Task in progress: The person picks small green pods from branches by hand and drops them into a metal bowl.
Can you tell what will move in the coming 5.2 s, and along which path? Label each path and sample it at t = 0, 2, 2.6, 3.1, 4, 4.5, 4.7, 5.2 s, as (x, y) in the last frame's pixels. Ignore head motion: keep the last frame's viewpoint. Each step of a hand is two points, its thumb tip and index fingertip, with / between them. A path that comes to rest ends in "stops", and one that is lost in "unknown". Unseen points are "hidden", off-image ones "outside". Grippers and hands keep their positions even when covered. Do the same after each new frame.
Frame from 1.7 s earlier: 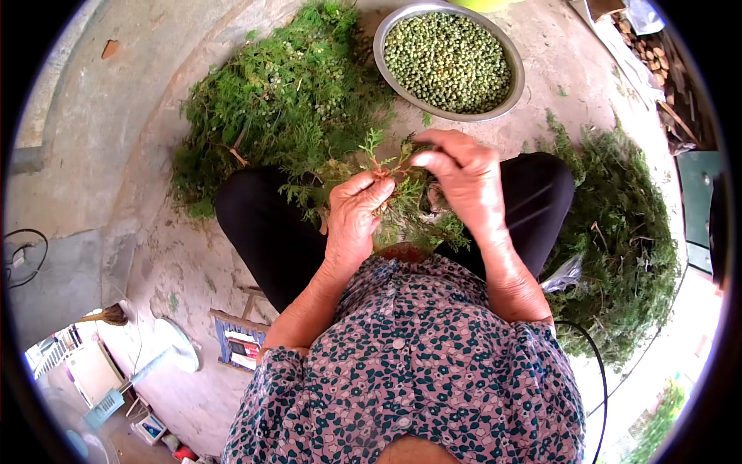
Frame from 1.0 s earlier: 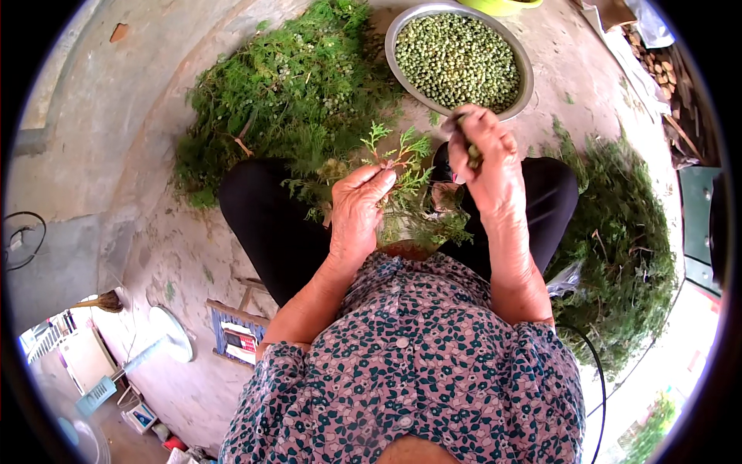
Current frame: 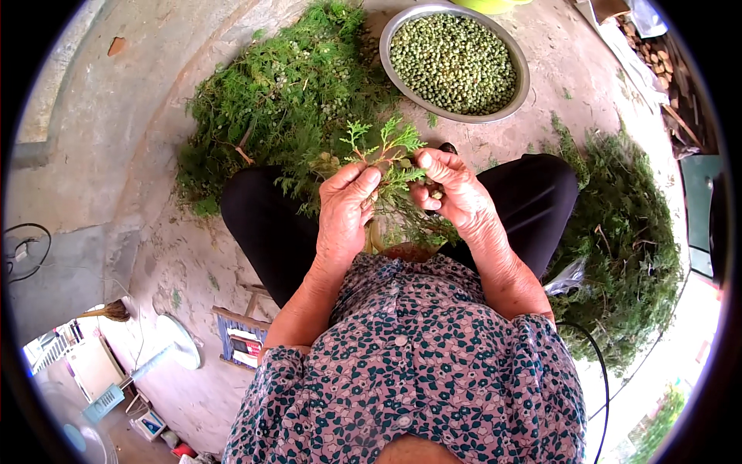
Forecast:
leafy cypress branch with thin twigs: (378, 176) (418, 124) (363, 109) (346, 72) (334, 50) (343, 50) (349, 50) (344, 56)
left hand: (375, 169)/(381, 172) (426, 117)/(413, 79) (335, 60)/(336, 58) (336, 27)/(339, 32) (336, 1)/outside (339, 6)/(336, 19) (347, 14)/(336, 26) (345, 13)/(347, 21)
right hand: (421, 157)/(413, 159) (396, 152)/(394, 138) (364, 97)/(359, 82) (361, 6)/outside outside outside outside outside

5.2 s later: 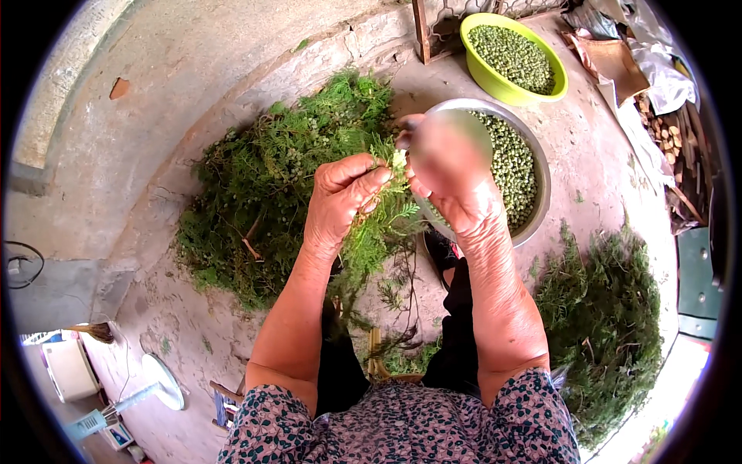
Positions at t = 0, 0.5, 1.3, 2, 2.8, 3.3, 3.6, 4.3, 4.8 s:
leafy cypress branch with thin twigs: (378, 234) (374, 234) (409, 225) (368, 227) (378, 232) (371, 227) (376, 231) (382, 233) (378, 241)
left hand: (386, 171)/(386, 179) (382, 167)/(380, 179) (401, 175)/(402, 187) (310, 167)/(323, 187) (388, 167)/(381, 162) (369, 163)/(366, 159) (375, 167)/(375, 163) (381, 169)/(375, 181) (377, 173)/(376, 165)
right hand: (429, 132)/(410, 124) (398, 155)/(394, 137) (424, 154)/(429, 140) (521, 146)/(521, 136) (388, 196)/(382, 181) (399, 165)/(393, 156) (390, 166)/(383, 152) (385, 160)/(391, 144) (405, 149)/(401, 153)

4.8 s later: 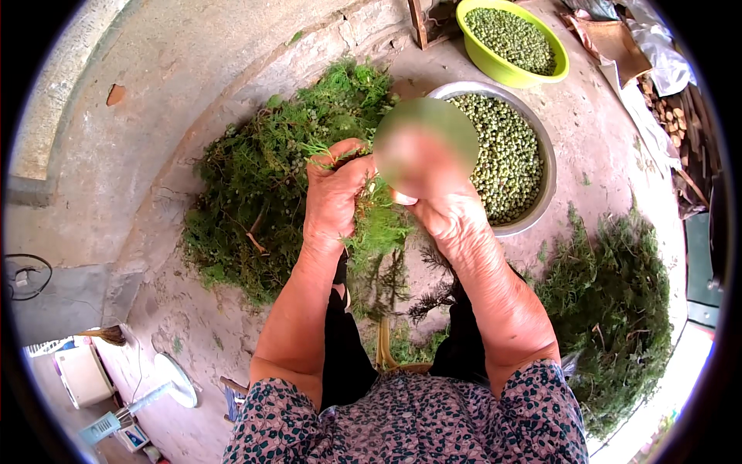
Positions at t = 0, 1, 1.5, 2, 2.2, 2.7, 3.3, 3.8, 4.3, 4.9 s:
leafy cypress branch with thin twigs: (378, 230) (336, 202) (314, 193) (377, 144) (395, 120) (405, 133) (385, 119) (330, 85) (369, 94) (700, 277)
left hand: (374, 159)/(372, 150) (246, 145)/(261, 149) (222, 147)/(237, 147) (217, 133)/(236, 122) (219, 137)/(233, 127) (281, 148)/(278, 137) (336, 176)/(337, 165) (331, 153)/(325, 141) (371, 185)/(361, 192) (472, 288)/(479, 271)
right hand: (401, 132)/(396, 137) (458, 141)/(450, 126) (364, 203)/(365, 180) (389, 160)/(387, 166) (403, 146)/(405, 142) (449, 112)/(447, 114) (475, 106)/(463, 105) (409, 168)/(408, 169) (367, 210)/(369, 209) (664, 289)/(661, 285)

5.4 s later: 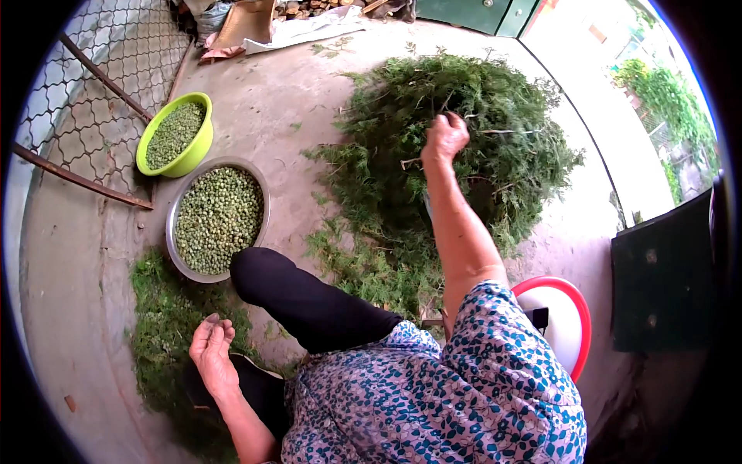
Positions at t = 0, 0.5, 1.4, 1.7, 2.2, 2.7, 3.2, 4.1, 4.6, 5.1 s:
large cypress branch with thick curved stem: (180, 392) (180, 392) (180, 392) (180, 392) (175, 387) (137, 379) (123, 395) (111, 389) (95, 383) hidden
left hand: (216, 326)/(214, 316) (203, 398)/(197, 389) (239, 412)/(236, 412) (198, 419)/(208, 422) (182, 410)/(188, 409) (156, 412)/(162, 411) (153, 431)/(155, 424) (148, 390)/(146, 384) (177, 385)/(192, 385) (177, 379)/(184, 376)
right hand: (440, 117)/(444, 110) (199, 205)/(195, 201) (177, 316)/(174, 315) (174, 321)/(175, 321) (163, 333)/(168, 329) (165, 337)/(168, 337) (171, 328)/(170, 329) (119, 386)/(139, 380) (95, 377)/(98, 375) unknown

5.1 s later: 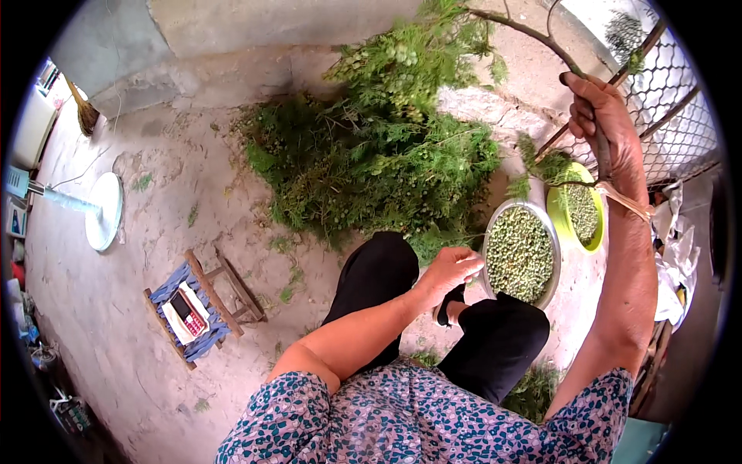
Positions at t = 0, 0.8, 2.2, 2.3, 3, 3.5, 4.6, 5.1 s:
large cypress branch with thick curved stem: (481, 35) (518, 24) (513, 203) (515, 200) (496, 213) (475, 222) (443, 230) (464, 249)
left hand: (482, 259)/(481, 268) (476, 252)/(476, 260) (442, 244)/(444, 245) (440, 242)/(441, 239) (425, 237)/(429, 231) (451, 235)/(444, 234) (530, 325)/(530, 312) (505, 314)/(511, 305)
right hand: (569, 75)/(565, 82) (574, 131)/(570, 131) (524, 257)/(521, 265) (518, 262)/(515, 269) (489, 290)/(487, 292) (455, 301)/(456, 302) (426, 300)/(435, 293) (545, 335)/(544, 331)

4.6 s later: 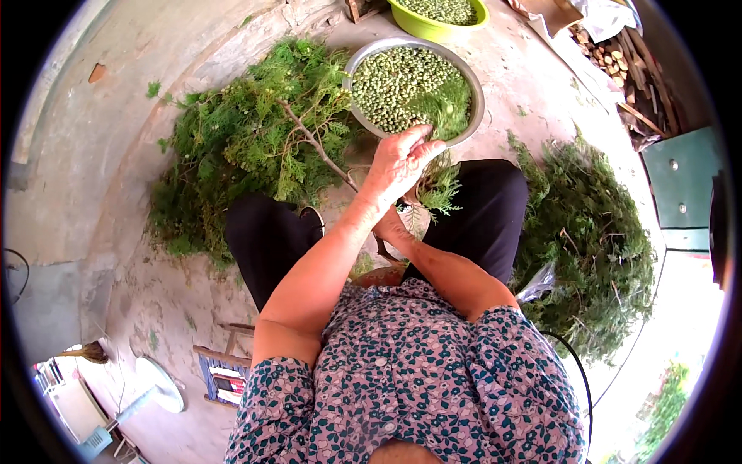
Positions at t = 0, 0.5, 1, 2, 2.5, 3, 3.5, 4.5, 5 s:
large cypress branch with thick curved stem: (319, 145) (321, 148) (318, 154) (320, 152) (313, 156) (308, 148) (303, 152) (301, 144) (299, 138)
left hand: (436, 147)/(427, 134) (407, 160)/(404, 147) (388, 169)/(389, 161) (356, 166)/(357, 159) (390, 193)/(386, 184) (379, 182)/(376, 180) (414, 235)/(414, 230) (342, 159)/(335, 146) (344, 141)/(342, 134)
right hand: (359, 209)/(361, 196) (480, 137)/(475, 134) (405, 157)/(409, 140) (424, 162)/(414, 166) (421, 159)/(418, 161) (457, 108)/(452, 110) (368, 134)/(364, 132) (333, 187)/(331, 176) (369, 127)/(365, 133)

